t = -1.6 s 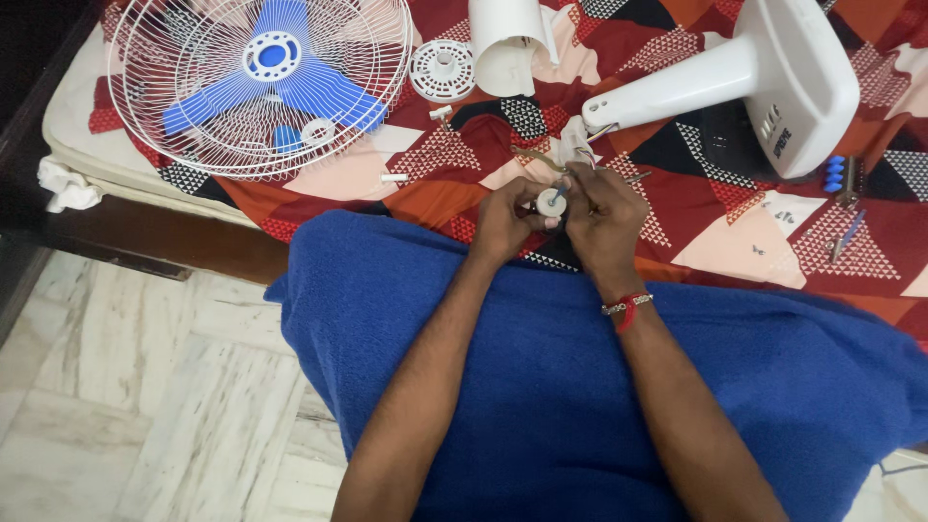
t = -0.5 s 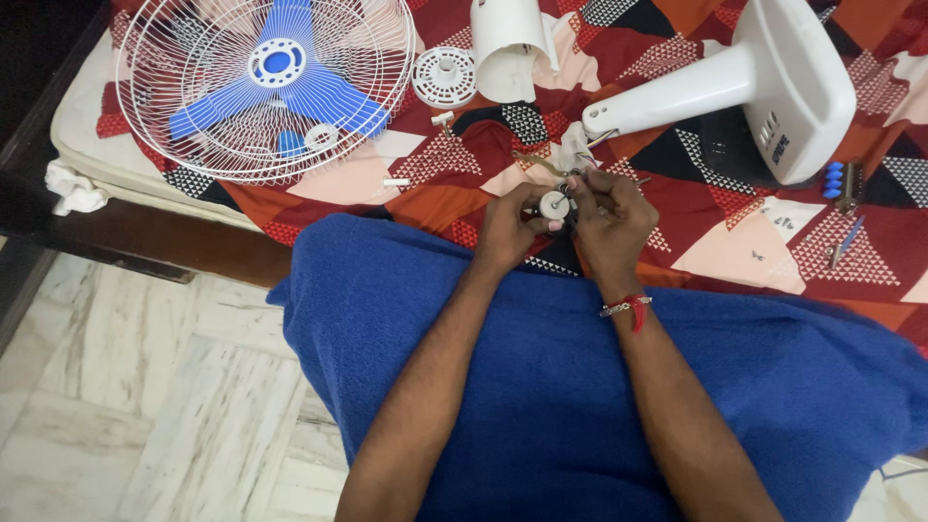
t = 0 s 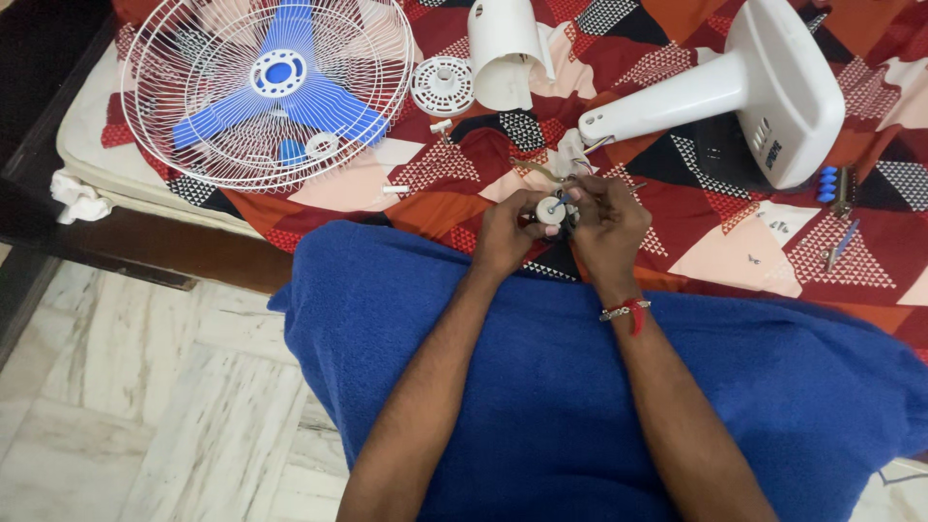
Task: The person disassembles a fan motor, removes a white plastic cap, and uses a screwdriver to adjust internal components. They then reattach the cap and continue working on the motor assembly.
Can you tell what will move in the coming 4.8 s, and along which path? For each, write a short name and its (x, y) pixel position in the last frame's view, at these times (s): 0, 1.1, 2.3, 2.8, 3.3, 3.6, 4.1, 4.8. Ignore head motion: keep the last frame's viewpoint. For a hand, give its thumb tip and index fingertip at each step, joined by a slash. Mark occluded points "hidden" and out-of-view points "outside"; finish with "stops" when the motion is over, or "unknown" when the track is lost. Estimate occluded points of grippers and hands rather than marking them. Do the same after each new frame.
right hand: (574, 184)/(578, 177) (577, 183)/(567, 171) (575, 178)/(583, 155) (571, 185)/(577, 157) (557, 185)/(547, 180) (560, 185)/(563, 179) (566, 191)/(570, 177) (569, 183)/(581, 159)

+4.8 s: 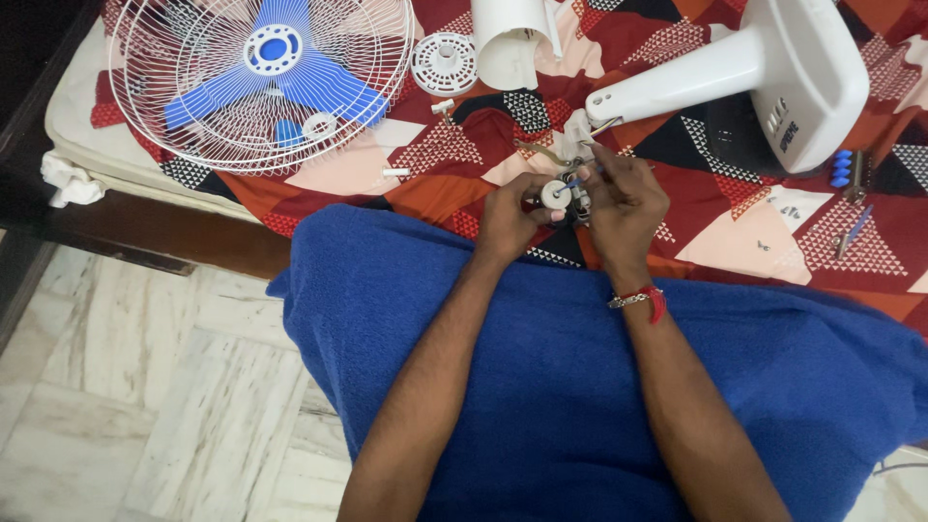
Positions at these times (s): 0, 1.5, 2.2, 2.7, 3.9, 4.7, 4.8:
small blue screwdriver: (573, 183) (569, 185) (638, 161) hidden hidden hidden hidden
small metal screw: hidden hidden hidden (578, 185) (784, 196) (793, 252) (797, 252)
left hand: (562, 214)/(553, 182) (562, 216)/(555, 177) (558, 204)/(558, 184) (558, 201)/(558, 182) (546, 205)/(553, 177) stops
right hand: (581, 170)/(593, 144) (575, 172)/(571, 159) (642, 151)/(660, 128) (586, 193)/(587, 176) (788, 203)/(799, 196) (794, 252)/(810, 244) (800, 252)/(815, 247)

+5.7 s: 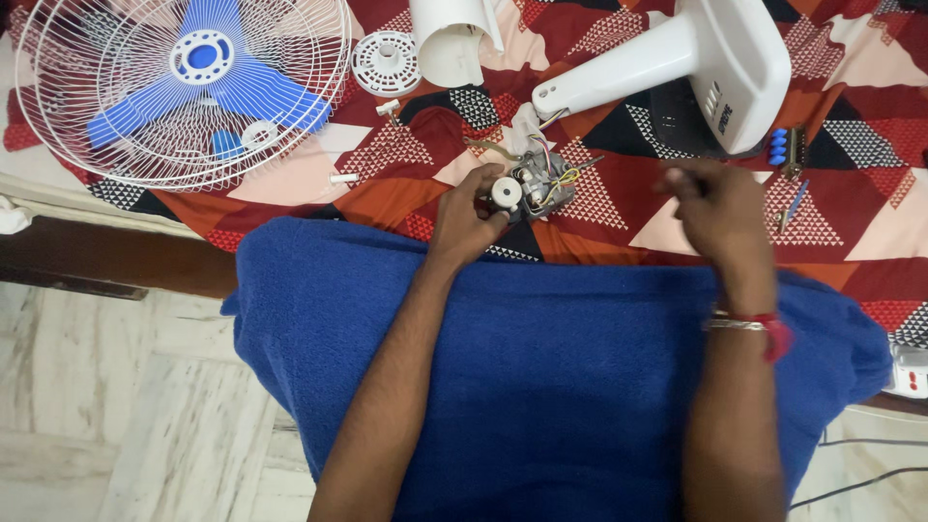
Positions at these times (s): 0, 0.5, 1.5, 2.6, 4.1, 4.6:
round white plastic cap: (506, 191) (505, 191) (504, 193) (553, 178) (690, 188) (689, 193)
left hand: (504, 215)/(501, 168) (513, 217)/(502, 173) (509, 214)/(505, 182) (518, 226)/(502, 182) stops
right hand: (671, 173)/(665, 167) (525, 213)/(539, 161) (500, 208)/(519, 154) (535, 195)/(563, 165) (677, 197)/(715, 174) (683, 200)/(718, 178)

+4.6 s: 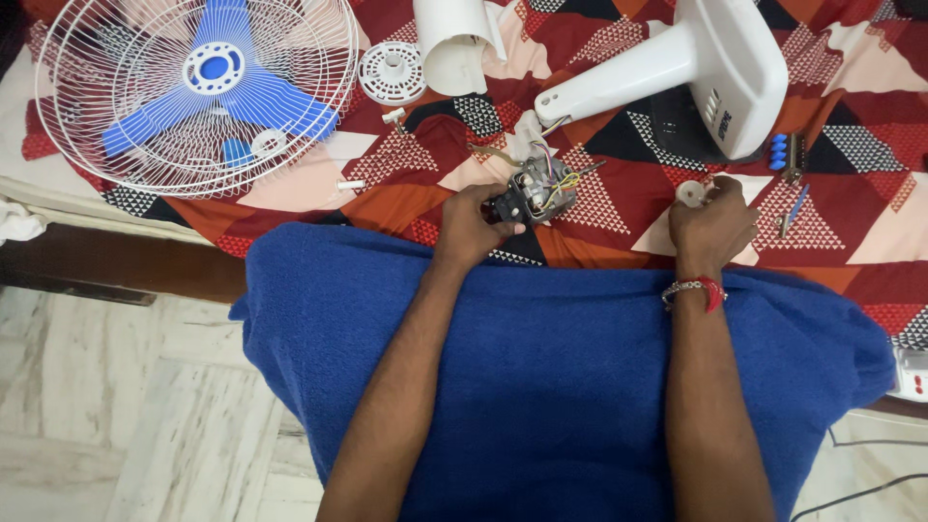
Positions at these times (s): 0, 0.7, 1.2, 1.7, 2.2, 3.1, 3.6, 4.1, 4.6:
metal fan motor with black gearbox: (535, 190) (533, 191) (534, 191) (537, 189) (516, 189) (526, 202) (522, 201) (541, 187) (547, 192)
left hand: (522, 232)/(506, 190) (523, 240)/(508, 190) (520, 232)/(503, 175) (524, 219)/(506, 171) (500, 188)/(456, 176) (489, 180)/(500, 214) (481, 178)/(496, 211) (516, 218)/(502, 178) (511, 230)/(509, 157)
right hand: (684, 201)/(718, 179) (596, 195)/(596, 158) (566, 204)/(578, 182) (553, 223)/(587, 173) (518, 225)/(547, 157) (550, 181)/(574, 153) (555, 195)/(569, 191) (551, 219)/(564, 179) (576, 210)/(572, 188)

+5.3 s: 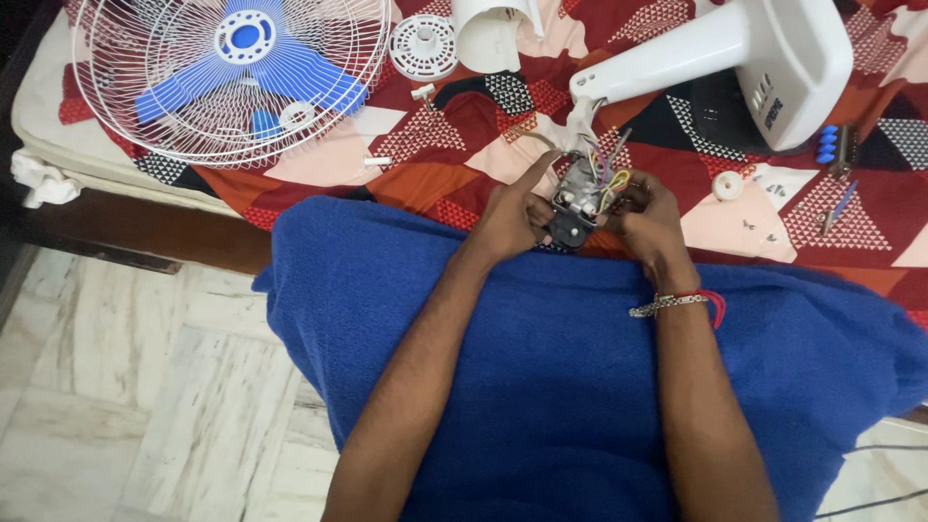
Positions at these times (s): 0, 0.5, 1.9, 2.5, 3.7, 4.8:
metal fan motor with black gearbox: (583, 197) (581, 198) (683, 137) (683, 137) (589, 171) (575, 160)
left hand: (545, 235)/(555, 149) (475, 181)/(456, 149) (467, 168)/(459, 140) (541, 231)/(515, 163) (480, 164)/(477, 148) (535, 192)/(538, 149)
right hand: (600, 219)/(613, 176) (605, 216)/(618, 167) (680, 161)/(687, 151) (680, 160)/(688, 149) (571, 224)/(609, 137) (534, 216)/(602, 158)

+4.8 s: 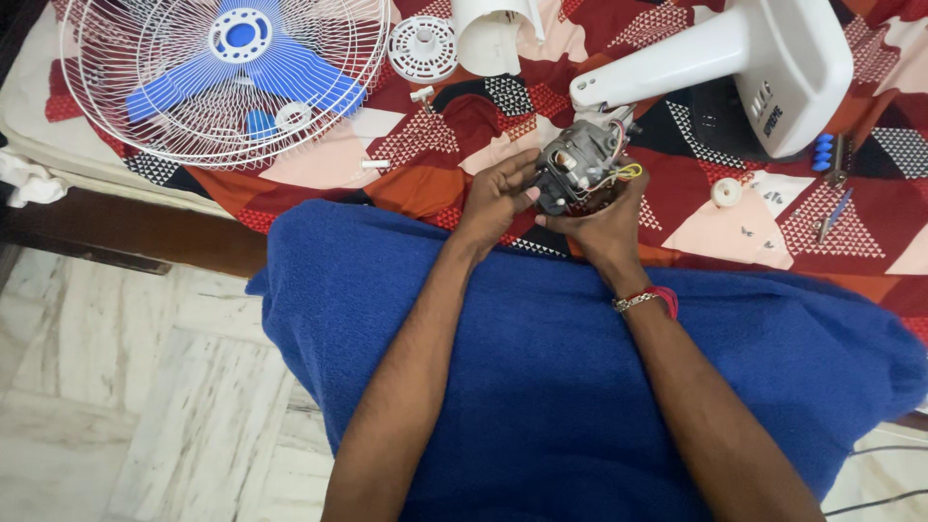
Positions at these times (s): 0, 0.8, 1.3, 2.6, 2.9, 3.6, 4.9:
metal fan motor with black gearbox: (579, 162) (594, 156) (559, 164) (556, 160) (550, 159) (557, 160) (560, 162)
small blue screwdriver: hidden hidden hidden (596, 192) (567, 187) (553, 190) (573, 183)
left hand: (538, 194)/(541, 151) (558, 195)/(575, 197) (542, 207)/(553, 215) (513, 175)/(518, 177) (511, 168)/(522, 176) (519, 169)/(524, 174) (524, 179)/(523, 178)
right hand: (537, 218)/(607, 161) (581, 187)/(620, 119) (547, 181)/(572, 131) (638, 164)/(597, 163) (557, 188)/(582, 150) (568, 182)/(563, 174) (561, 183)/(572, 168)

